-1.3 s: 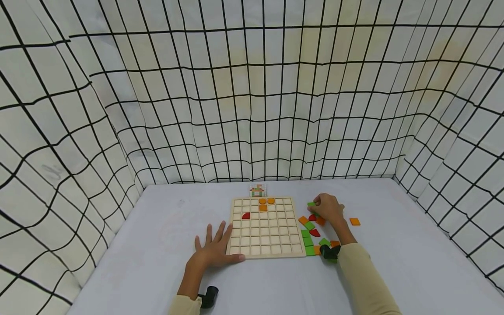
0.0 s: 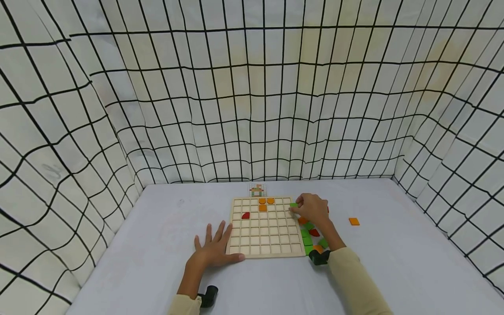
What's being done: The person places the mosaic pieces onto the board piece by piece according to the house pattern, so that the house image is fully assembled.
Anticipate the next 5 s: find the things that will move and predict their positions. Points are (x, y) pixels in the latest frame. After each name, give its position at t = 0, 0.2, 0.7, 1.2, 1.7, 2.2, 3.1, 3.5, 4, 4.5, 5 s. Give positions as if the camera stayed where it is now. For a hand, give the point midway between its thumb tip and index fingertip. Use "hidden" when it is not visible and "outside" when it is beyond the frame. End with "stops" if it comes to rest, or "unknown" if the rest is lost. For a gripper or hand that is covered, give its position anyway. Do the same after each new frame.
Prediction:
green square mosaic tile: (294, 206) (287, 207) (271, 210) (258, 213) (255, 214) stops
right hand: (284, 206) (277, 208) (260, 212) (248, 215) (246, 216) (245, 215) (246, 215) (246, 214) (255, 209) (270, 205) (288, 204)

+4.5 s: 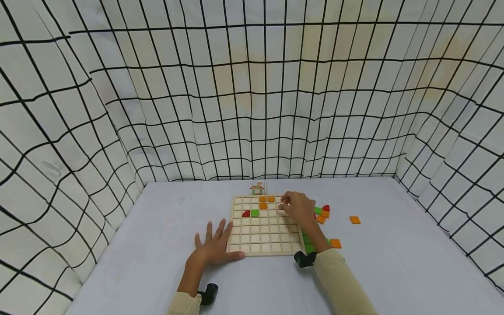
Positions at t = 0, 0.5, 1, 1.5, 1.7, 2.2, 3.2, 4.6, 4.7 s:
green square mosaic tile: (318, 211) (318, 211) (318, 211) (316, 210) (316, 209) (316, 209) (299, 209) (265, 211) (265, 212)
right hand: (270, 203) (289, 202) (305, 206) (306, 209) (306, 209) (307, 210) (289, 209) (254, 212) (254, 212)

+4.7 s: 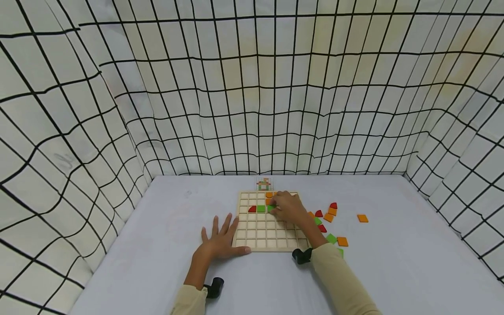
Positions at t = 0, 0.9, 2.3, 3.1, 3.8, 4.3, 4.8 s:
right hand: (260, 208) (259, 209) (275, 204) (301, 208) (307, 211) stops

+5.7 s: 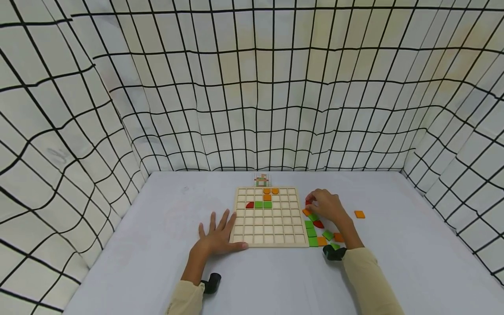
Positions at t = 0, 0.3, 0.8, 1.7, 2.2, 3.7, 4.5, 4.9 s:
red quarter-circle mosaic tile: (309, 202) (304, 200) (294, 199) (280, 201) (276, 201) (276, 205) stops
right hand: (296, 204) (291, 202) (282, 202) (267, 204) (263, 204) (263, 206) (271, 202) (285, 199)

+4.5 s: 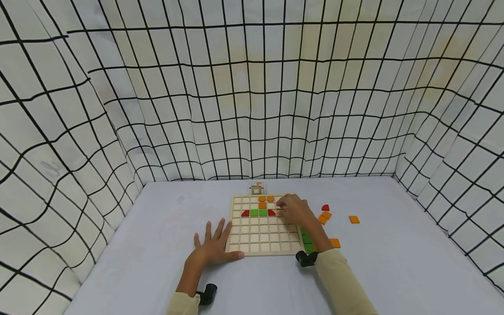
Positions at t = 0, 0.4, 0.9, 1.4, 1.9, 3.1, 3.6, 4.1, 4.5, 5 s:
red quarter-circle mosaic tile: (325, 207) (325, 207) (325, 208) (325, 208) (324, 208) (321, 208) (321, 208) (318, 204) (312, 201) (300, 202)
right hand: (267, 209) (280, 205) (302, 203) (315, 205) (312, 207) (311, 208) (311, 209) (308, 205) (302, 203) (289, 203)

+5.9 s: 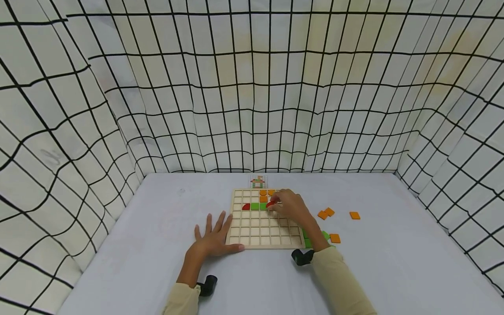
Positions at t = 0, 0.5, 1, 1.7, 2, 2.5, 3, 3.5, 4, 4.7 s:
red quarter-circle mosaic tile: (271, 203) (254, 210) (243, 213) (237, 214) stops
right hand: (260, 205) (244, 211) (235, 212) (228, 214) (229, 214) (228, 214) (229, 214) (229, 214) (233, 212) (245, 206)

